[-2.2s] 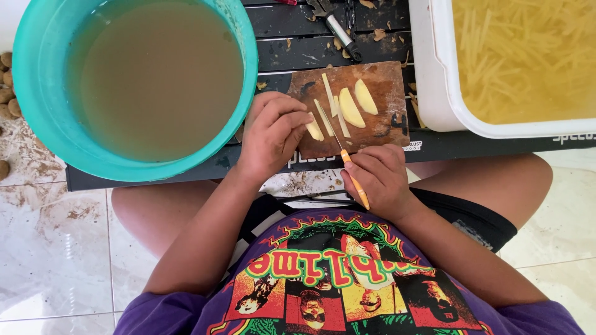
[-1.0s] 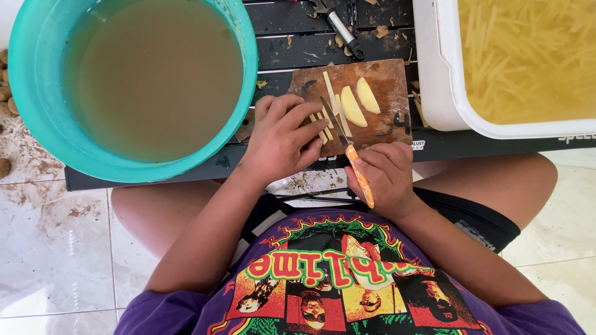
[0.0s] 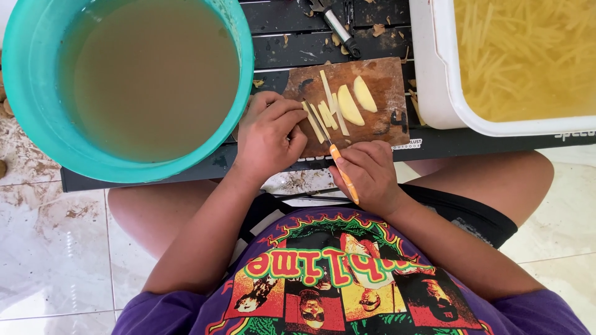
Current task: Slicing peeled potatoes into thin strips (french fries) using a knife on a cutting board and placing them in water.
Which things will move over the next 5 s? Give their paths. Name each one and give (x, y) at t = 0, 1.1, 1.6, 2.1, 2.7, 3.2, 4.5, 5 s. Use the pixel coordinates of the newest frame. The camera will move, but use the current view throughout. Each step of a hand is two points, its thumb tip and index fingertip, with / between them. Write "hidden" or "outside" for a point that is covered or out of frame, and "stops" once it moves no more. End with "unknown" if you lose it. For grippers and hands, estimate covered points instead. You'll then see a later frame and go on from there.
knife with orange patterned handle: (334, 152) (333, 151) (333, 150) (337, 158) (373, 138) (366, 98) (349, 153) (365, 143)
left hand: (293, 123)/(306, 115) (289, 119)/(312, 109) (303, 127)/(311, 119) (310, 133)/(310, 128) (312, 132)/(309, 130) (311, 133)/(309, 128) (324, 149)/(337, 115) (323, 143)/(326, 118)
right hand: (332, 166)/(335, 158) (331, 165)/(333, 160) (330, 168)/(338, 157) (338, 173)/(341, 168) (371, 155)/(376, 142) (361, 104)/(356, 88) (357, 169)/(344, 168) (373, 164)/(359, 162)

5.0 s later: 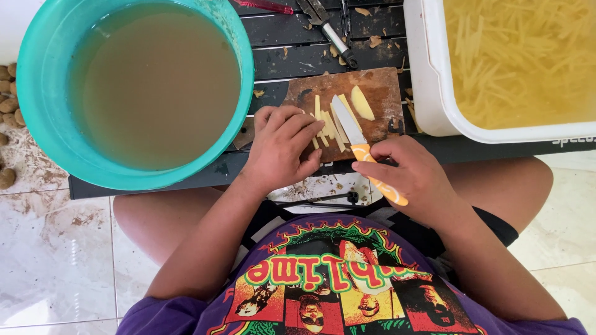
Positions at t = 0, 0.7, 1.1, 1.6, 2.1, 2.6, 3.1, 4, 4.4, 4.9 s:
knife with orange patterned handle: (361, 150) (388, 151) (390, 146) (395, 131) (395, 134) (383, 137) (387, 135) (424, 133) outside outside
bunch of thin potato strips: (326, 126) (326, 125) (323, 126) (326, 127) (326, 130) (328, 134) (333, 128) (352, 107) (527, 26) hidden
half-moon potato slice: (347, 109) (347, 109) (347, 109) (347, 109) (347, 109) (347, 109) (347, 109) (347, 109) (357, 123) (347, 128)
left hand: (321, 150)/(324, 126) (323, 152)/(321, 139) (310, 136)/(310, 135) (310, 136)/(312, 132) (308, 138)/(313, 130) (311, 140)/(314, 130) (311, 132)/(316, 125) (318, 152)/(318, 146) (343, 120)/(351, 121) (330, 112)/(336, 119)
right hand: (370, 170)/(356, 168) (397, 166)/(398, 153) (400, 155)/(402, 146) (411, 133)/(408, 122) (412, 136)/(409, 124) (401, 138)/(395, 127) (409, 138)/(402, 126) (456, 146)/(447, 126) outside outside

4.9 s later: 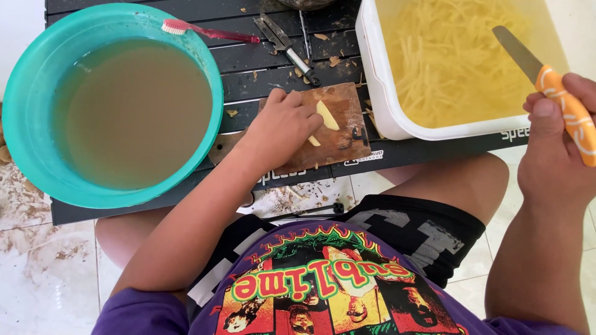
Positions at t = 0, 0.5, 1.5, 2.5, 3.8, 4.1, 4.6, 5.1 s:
knife with orange patterned handle: (550, 83) (338, 163) (306, 146) (309, 157) (304, 148) (316, 168) (327, 161) (308, 145)
half-moon potato slice: (311, 137) (288, 136) stops
left hand: (298, 125)/(304, 130) (293, 152)/(285, 140) stops
right hand: (548, 100)/(569, 79) (339, 184)/(339, 166) (307, 161)/(303, 141) (309, 175)/(308, 160) (303, 159)/(301, 147) (318, 184)/(315, 171) (332, 175)/(330, 158) (309, 158)/(307, 141)

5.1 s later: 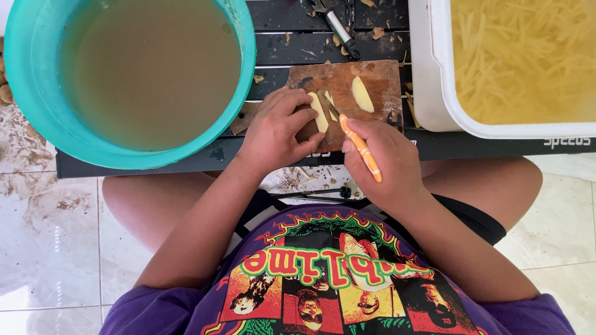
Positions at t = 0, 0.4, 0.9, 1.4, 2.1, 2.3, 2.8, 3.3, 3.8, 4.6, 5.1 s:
knife with orange patterned handle: (347, 127) (336, 126) (359, 165) (368, 137) (338, 126) (342, 135) (360, 164) (369, 141) (342, 127) (364, 135) (354, 138)
right hand: (346, 141)/(347, 122) (333, 139)/(333, 123) (359, 184)/(359, 167) (372, 149)/(373, 130) (336, 141)/(335, 125) (342, 152)/(341, 136) (361, 182)/(361, 167) (373, 155)/(374, 139) (341, 144)/(342, 123) (356, 172)/(370, 143) (355, 175)/(363, 140)

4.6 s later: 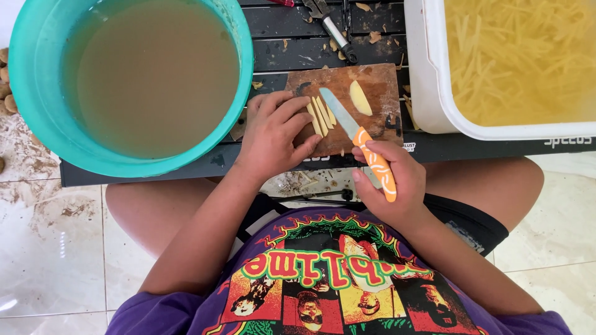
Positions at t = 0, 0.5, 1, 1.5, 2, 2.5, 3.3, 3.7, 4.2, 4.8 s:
knife with orange patterned handle: (361, 139) (352, 142) (345, 145) (339, 149) (334, 151) (327, 147) stops
left hand: (318, 134)/(313, 118) (316, 131)/(309, 119) (317, 133)/(315, 118) (312, 129)/(308, 120) (307, 126)/(309, 116) (307, 126)/(308, 115) (295, 123)/(313, 105) stops
right hand: (354, 175)/(367, 147) (354, 178)/(361, 143) (347, 181)/(350, 140) (344, 186)/(343, 148) (341, 183)/(338, 144) (334, 182)/(330, 147) (335, 181)/(329, 149) stops

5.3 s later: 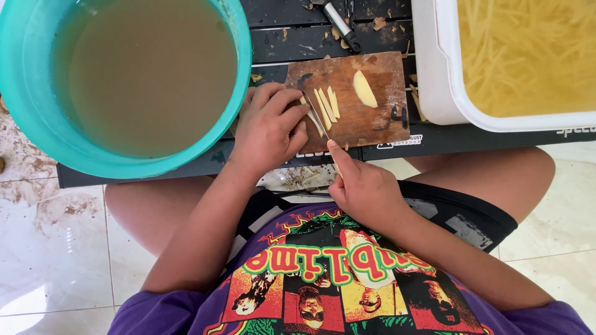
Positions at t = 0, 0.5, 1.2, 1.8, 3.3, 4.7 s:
knife with orange patterned handle: (330, 141) (358, 171) (382, 150) (374, 151) (335, 136) (354, 165)
left hand: (301, 119)/(308, 108) (302, 117)/(307, 109) (312, 121)/(314, 106) (315, 124)/(317, 118) (305, 127)/(324, 105) (312, 131)/(320, 119)
right hand: (340, 177)/(332, 145) (374, 207)/(363, 175) (404, 187)/(390, 150) (391, 186)/(381, 151) (341, 170)/(335, 135) (368, 202)/(361, 168)

